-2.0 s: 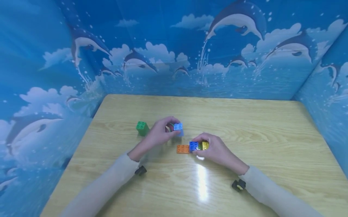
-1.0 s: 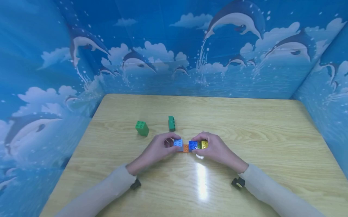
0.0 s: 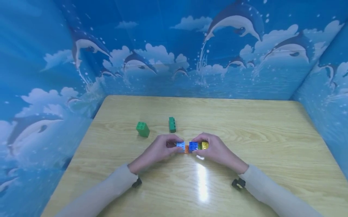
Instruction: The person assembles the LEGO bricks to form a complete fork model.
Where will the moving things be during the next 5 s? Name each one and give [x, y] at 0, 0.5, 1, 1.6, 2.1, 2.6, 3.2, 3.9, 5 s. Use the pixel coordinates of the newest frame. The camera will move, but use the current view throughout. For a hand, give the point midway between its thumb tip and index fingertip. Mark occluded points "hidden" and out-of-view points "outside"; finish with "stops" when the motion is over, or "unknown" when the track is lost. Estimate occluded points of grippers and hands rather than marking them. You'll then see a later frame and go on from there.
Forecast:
dark green 2x4 LEGO brick: [172, 125] [172, 125] [172, 125] [172, 125] [172, 123] [176, 126] [180, 127] [189, 132] [195, 133]
left hand: [183, 147] [183, 147] [180, 140] [172, 124] [172, 122] [173, 124] [178, 124] [185, 131] [190, 136]

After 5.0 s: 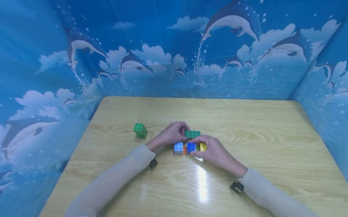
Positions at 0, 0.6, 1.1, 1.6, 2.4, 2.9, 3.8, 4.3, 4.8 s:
light blue LEGO brick: [178, 148] [178, 148] [178, 148] [178, 147] [181, 134] [180, 129] stops
LEGO assembly of orange and lime plates with blue and yellow bricks: [191, 148] [191, 148] [191, 148] [191, 148] [193, 136] [193, 130] stops
left hand: [188, 137] [183, 133] [180, 148] [177, 150] [179, 137] [179, 131] [188, 128] [192, 129] [192, 129]
right hand: [190, 149] [192, 147] [201, 148] [205, 151] [207, 138] [206, 131] [198, 129] [193, 129] [193, 129]

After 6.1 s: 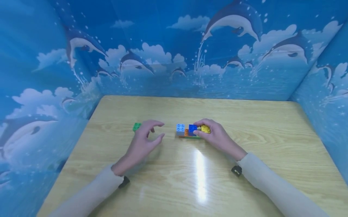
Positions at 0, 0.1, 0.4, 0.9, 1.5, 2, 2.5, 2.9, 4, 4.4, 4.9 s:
tall green LEGO brick stack: [137, 127] [137, 127] [137, 127] [137, 127] [140, 130] [143, 132] [158, 139] [171, 145] [195, 149] stops
left hand: [163, 130] [155, 129] [140, 128] [137, 128] [140, 132] [143, 134] [158, 142] [171, 149] [193, 151] [183, 149] [175, 130]
right hand: [193, 129] [193, 129] [193, 128] [193, 128] [193, 129] [193, 129] [193, 129] [193, 129] [194, 128] [193, 128] [203, 126]

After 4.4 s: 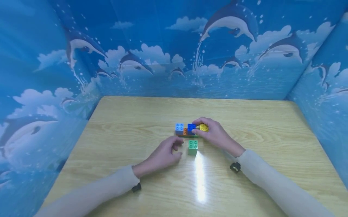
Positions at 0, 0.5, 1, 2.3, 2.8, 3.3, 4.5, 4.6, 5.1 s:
light blue LEGO brick: [179, 128] [179, 128] [179, 128] [180, 127] [180, 133] [179, 136] stops
LEGO assembly of orange and lime plates with blue and yellow bricks: [191, 130] [191, 130] [191, 129] [195, 130] [195, 136] [194, 138] stops
dark green 2x4 LEGO brick: [192, 137] [192, 137] [191, 137] [194, 140] [194, 145] stops
left hand: [182, 148] [174, 129] [177, 131] [179, 127] [178, 133] [177, 136] stops
right hand: [192, 127] [201, 125] [203, 129] [210, 129] [210, 134] [210, 138] [210, 138] [210, 139] [211, 141]

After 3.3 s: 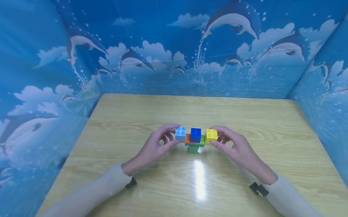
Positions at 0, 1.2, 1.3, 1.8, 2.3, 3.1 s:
tall green LEGO brick stack: [194, 149] [194, 149] [194, 149] [194, 151] [195, 152] [196, 157]

